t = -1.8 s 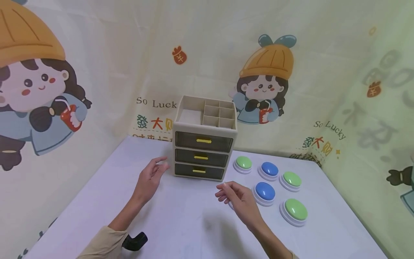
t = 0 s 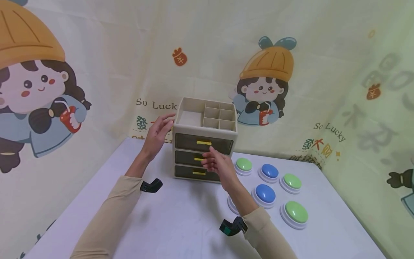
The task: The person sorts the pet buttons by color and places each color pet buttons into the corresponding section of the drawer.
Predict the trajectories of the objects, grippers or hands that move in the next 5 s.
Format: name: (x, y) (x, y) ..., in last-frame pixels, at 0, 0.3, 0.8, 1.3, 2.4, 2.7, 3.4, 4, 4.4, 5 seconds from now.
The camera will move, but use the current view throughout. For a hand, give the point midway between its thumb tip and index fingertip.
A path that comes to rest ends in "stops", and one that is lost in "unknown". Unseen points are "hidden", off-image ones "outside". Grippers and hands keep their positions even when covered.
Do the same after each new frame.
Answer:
translucent gray drawer with yellow handle: (204, 143) (204, 143) (203, 143) (203, 148) (201, 164) stops
right hand: (206, 152) (206, 147) (205, 144) (205, 151) (202, 174) (202, 176) (198, 193) (203, 206) (221, 201) (237, 191)

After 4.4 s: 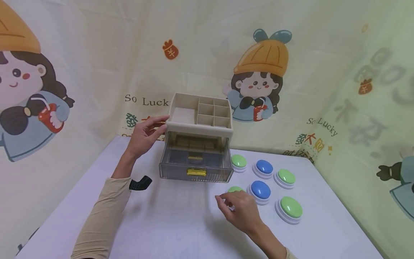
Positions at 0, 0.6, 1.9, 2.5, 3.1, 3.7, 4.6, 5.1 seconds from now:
green pet button with white base: (235, 194) (235, 194) (236, 198) (245, 187) (257, 174) (258, 163) (246, 150) (236, 146)
right hand: (217, 202) (233, 190) (231, 197) (246, 181) (260, 167) (262, 157) (249, 144) (237, 141)

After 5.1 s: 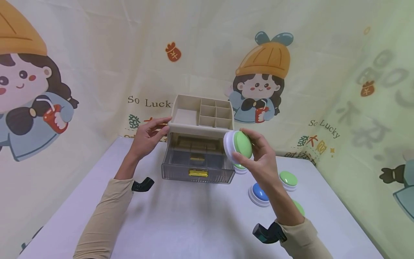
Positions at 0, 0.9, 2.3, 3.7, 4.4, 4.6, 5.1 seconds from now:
green pet button with white base: (238, 147) (215, 147) (187, 150) (184, 161) stops
right hand: (239, 142) (213, 142) (181, 148) (183, 141) (203, 142) (210, 142) (230, 140)

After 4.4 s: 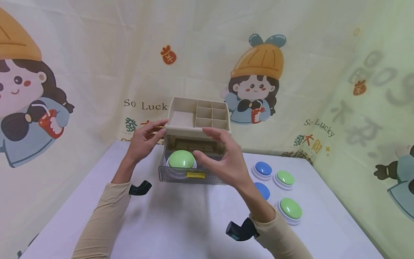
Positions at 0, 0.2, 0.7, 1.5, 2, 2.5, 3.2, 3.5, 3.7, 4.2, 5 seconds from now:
right hand: (199, 143) (206, 143) (226, 141) (244, 144) (247, 153) (256, 160) (265, 170) (270, 173) (275, 175) (282, 182) (285, 194)

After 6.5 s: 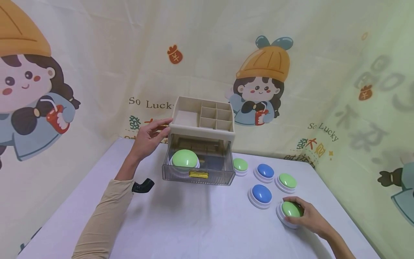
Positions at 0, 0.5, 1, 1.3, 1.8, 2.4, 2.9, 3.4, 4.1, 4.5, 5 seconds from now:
green pet button with white base: (290, 213) (292, 205) (290, 198) (289, 195) (288, 184) (283, 176) (274, 170) (265, 165) (256, 159) (250, 156) (238, 154)
right hand: (286, 211) (291, 202) (289, 194) (290, 189) (290, 178) (285, 169) (275, 164) (267, 160) (256, 154) (249, 151) (235, 149)

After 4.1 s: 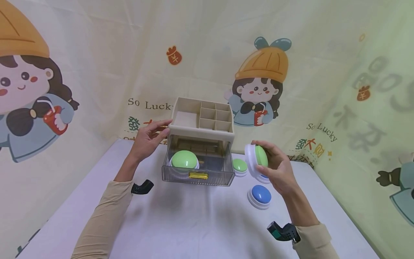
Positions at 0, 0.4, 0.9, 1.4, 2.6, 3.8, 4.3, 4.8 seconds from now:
green pet button with white base: (256, 160) (250, 157) (238, 154) (223, 152) (211, 160) stops
right hand: (256, 154) (249, 151) (235, 150) (219, 149) (207, 156) (204, 185) (196, 198) (189, 200)

